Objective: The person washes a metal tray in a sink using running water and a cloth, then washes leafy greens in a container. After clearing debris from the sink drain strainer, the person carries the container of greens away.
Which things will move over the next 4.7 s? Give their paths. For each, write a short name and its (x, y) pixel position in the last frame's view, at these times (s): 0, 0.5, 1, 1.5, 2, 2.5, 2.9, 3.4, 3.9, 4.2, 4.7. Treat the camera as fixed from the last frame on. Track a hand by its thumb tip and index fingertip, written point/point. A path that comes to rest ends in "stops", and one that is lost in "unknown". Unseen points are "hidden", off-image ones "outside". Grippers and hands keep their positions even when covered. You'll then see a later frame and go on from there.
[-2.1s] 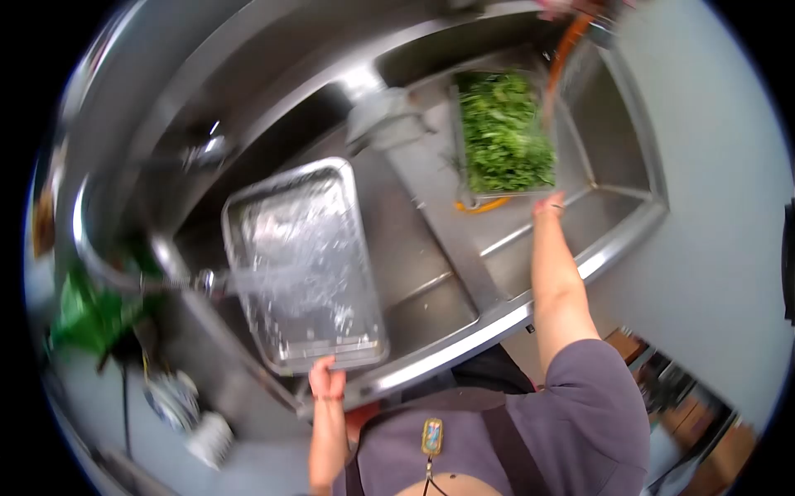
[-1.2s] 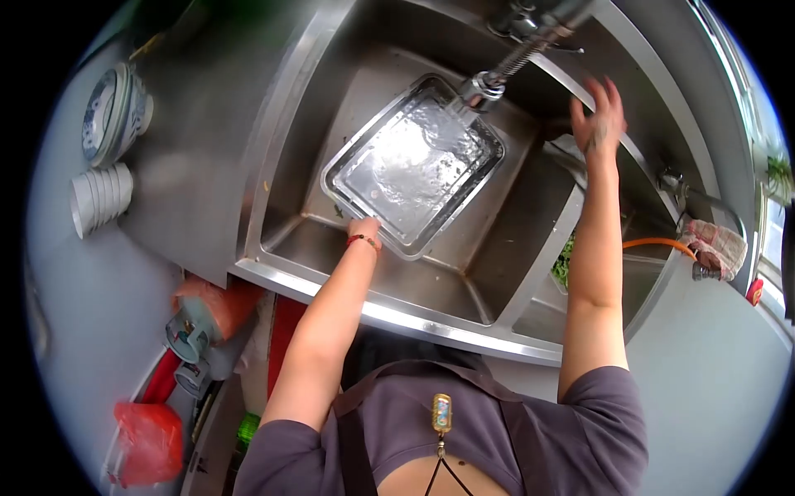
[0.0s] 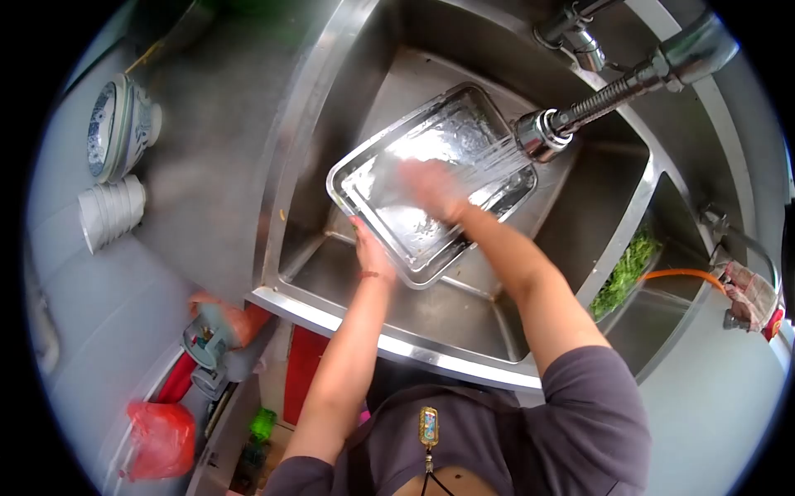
rectangular metal tray: (432, 184) (432, 165) (425, 162) (422, 156) (438, 167) (421, 164) (446, 178) (431, 200) (428, 210) (449, 234) (421, 237)
grey dishcloth: (395, 181) (395, 189) (406, 210) (386, 239) (438, 193) (378, 200) (397, 128) (397, 129) (487, 162) (503, 206) (465, 255)
left hand: (348, 214)/(368, 208) (344, 209)/(373, 201) (367, 198)/(369, 196) (363, 200)/(362, 196) (378, 208)/(370, 199) (323, 203)/(362, 182) (394, 222)/(385, 202) (379, 245)/(372, 209) (379, 239)/(368, 204) (400, 251)/(386, 207) (371, 267)/(351, 208)
right hand: (411, 187)/(406, 168) (355, 205)/(349, 188) (423, 215)/(415, 204) (409, 241)/(400, 229) (458, 213)/(459, 200) (376, 236)/(362, 219) (355, 135)/(352, 129) (404, 158)/(391, 125) (481, 130)/(490, 112) (519, 185)/(534, 193) (494, 248)/(498, 258)

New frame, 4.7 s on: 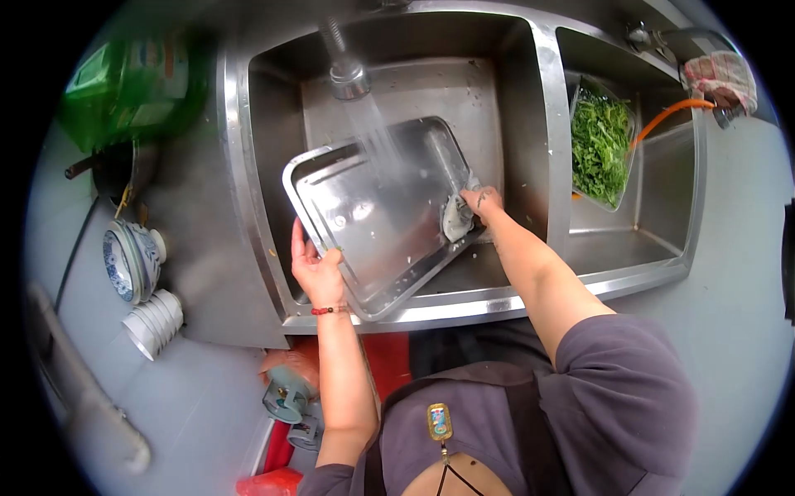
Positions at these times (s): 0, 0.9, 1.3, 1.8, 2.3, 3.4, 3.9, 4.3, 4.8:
rectangular metal tray: (381, 213) (330, 164) (306, 155) (326, 161) (354, 160) (412, 169) (412, 164) (407, 163) (405, 163)
grey dishcloth: (458, 215) (407, 179) (436, 163) (450, 165) (411, 263) (429, 128) (447, 151) (362, 163) (400, 129)
left hand: (336, 251)/(302, 218) (367, 285)/(324, 253) (289, 283)/(277, 254) (384, 260)/(375, 241) (378, 264)/(358, 245) (354, 191)/(346, 190) (346, 182)/(343, 182) stops
right hand: (462, 191)/(477, 198) (408, 183)/(406, 183) (431, 172)/(434, 161) (449, 154)/(459, 149) (415, 247)/(420, 246) (407, 148)/(422, 120) (437, 146)/(437, 134) (369, 190)/(360, 186) (397, 146)/(399, 126)

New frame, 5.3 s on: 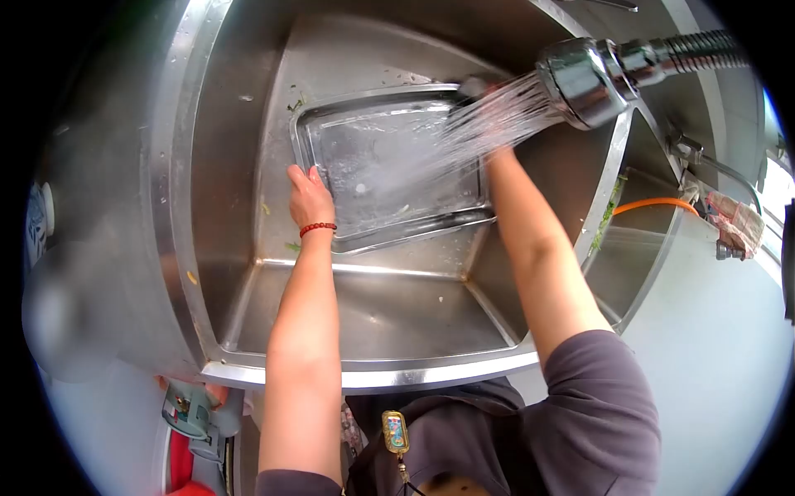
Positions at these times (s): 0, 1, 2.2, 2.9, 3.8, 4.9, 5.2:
rectangular metal tray: (395, 167) (401, 179) (423, 202) (444, 184) (412, 149) (564, 261) (540, 331)
grey dishcloth: (472, 94) (378, 261) (442, 96) (482, 94) (462, 70) (682, 332) (613, 419)
left hand: (315, 168)/(301, 171) (313, 192)/(295, 181) (291, 178)/(319, 204) (346, 157)/(354, 190) (306, 173)/(315, 165) (333, 241)/(354, 236) (378, 106)/(411, 134)
right hand: (467, 100)/(476, 85) (399, 258)/(385, 244) (423, 152)/(433, 93) (453, 99)/(456, 76) (425, 86)/(436, 63) (690, 338)/(681, 292) (611, 423)/(612, 413)

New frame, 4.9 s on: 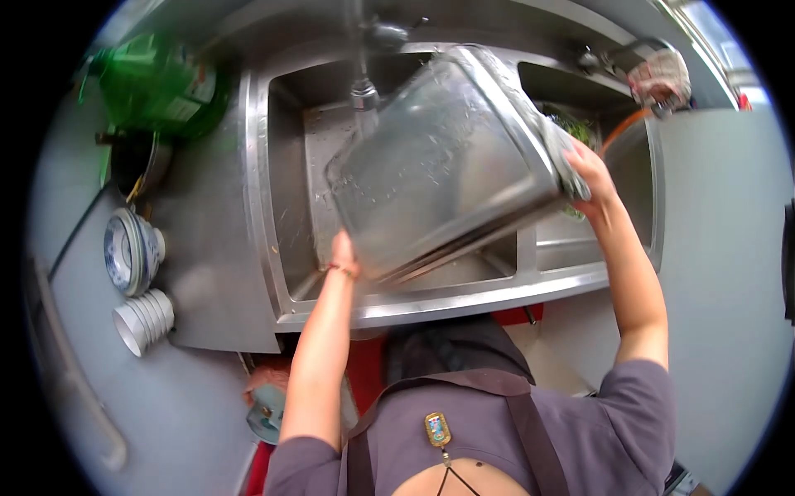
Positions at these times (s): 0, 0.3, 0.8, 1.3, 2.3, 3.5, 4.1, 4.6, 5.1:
rectangular metal tray: (447, 167) (444, 202) (398, 175) (329, 182) (352, 186) (296, 207) (374, 167) (376, 171) (378, 198)
grey dishcloth: (562, 159) (557, 263) (488, 119) (325, 266) (393, 236) (363, 280) (520, 116) (346, 172) (368, 131)
left hand: (346, 215)/(362, 216) (346, 144)/(366, 151) (327, 261)/(331, 227) (326, 286)/(312, 248) (306, 278)/(298, 248) (336, 259)/(337, 237) (365, 270)/(373, 243) (357, 258)/(354, 233) (370, 277)/(369, 255)
right hand: (558, 153)/(537, 136) (561, 270)/(548, 255) (500, 133)/(485, 112) (347, 280)/(329, 271) (413, 234)/(404, 232) (382, 286)/(368, 271) (541, 131)/(523, 117) (366, 159)/(363, 144) (361, 155)/(366, 147)

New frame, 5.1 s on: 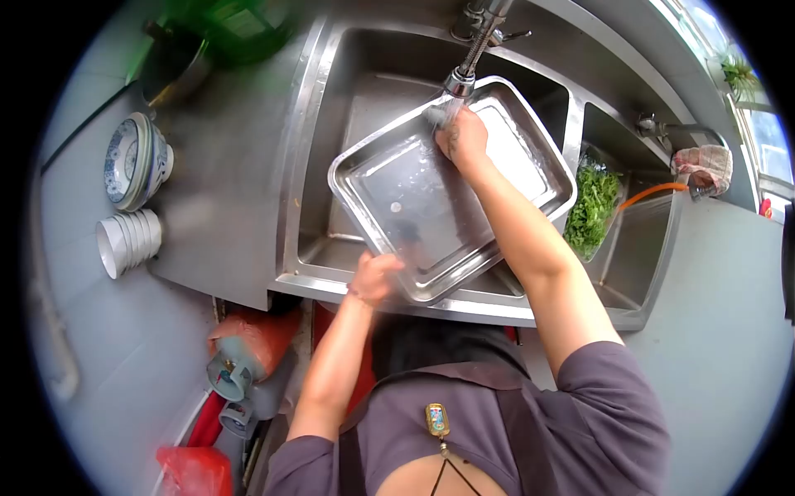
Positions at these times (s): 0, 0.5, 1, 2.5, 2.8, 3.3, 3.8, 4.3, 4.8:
rectangular metal tray: (450, 190) (420, 130) (361, 147) (217, 381) (219, 385) (205, 396) (178, 400) stops
grey dishcloth: (441, 117) (421, 226) (508, 49) hidden hidden hidden hidden hidden (418, 23)
leafy greens in a clear container: (593, 207) (593, 207) (593, 207) (593, 207) (593, 207) (593, 207) (593, 207) (593, 207) (542, 232)
chrome faucet lever: (517, 35) (517, 35) (505, 39) (344, 24) stops
left hand: (397, 261)/(402, 239) (384, 219)/(382, 205) (311, 256)/(291, 225) (242, 432)/(241, 426) (237, 427)/(238, 424) (214, 433)/(214, 437) (222, 339)/(201, 320) (229, 329)/(216, 306) (226, 325)/(210, 306)
right hand: (427, 137)/(433, 131) (441, 220)/(428, 211) (506, 50)/(513, 50) (491, 229)/(483, 212) (424, 311)/(412, 297) (374, 340)/(368, 325) (345, 311)/(336, 300) (539, 335)/(543, 329) (499, 265)/(501, 253)

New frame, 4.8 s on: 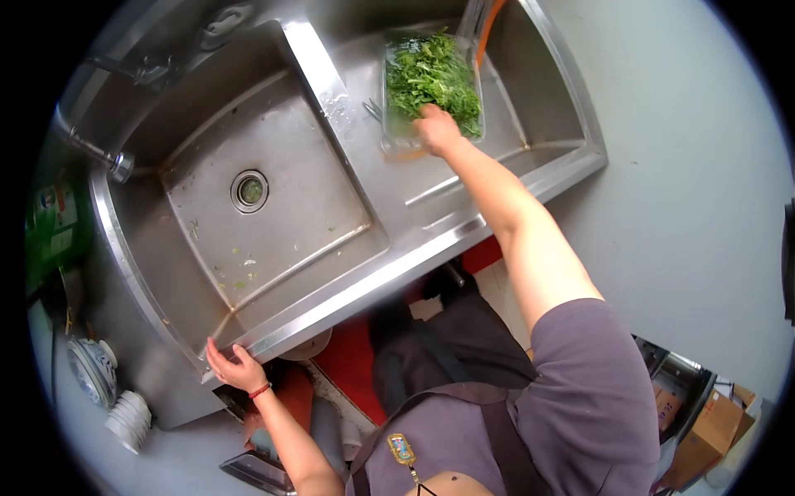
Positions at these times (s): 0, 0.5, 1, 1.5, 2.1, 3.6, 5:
leafy greens in a clear container: (431, 84) (431, 85) (428, 93) (440, 85) (445, 76) (419, 90) (443, 75)
left hand: (233, 347)/(210, 338) (446, 147)/(434, 119) (423, 86)/(400, 78) (429, 71)/(419, 40) (436, 83)/(413, 61) (438, 107)/(392, 85) (432, 105)/(418, 83)
right hand: (420, 135)/(415, 127) (448, 92)/(432, 80) (432, 106)/(429, 81) (435, 87)/(443, 48) (457, 77)/(460, 50) (437, 78)/(412, 46) (451, 74)/(443, 52)

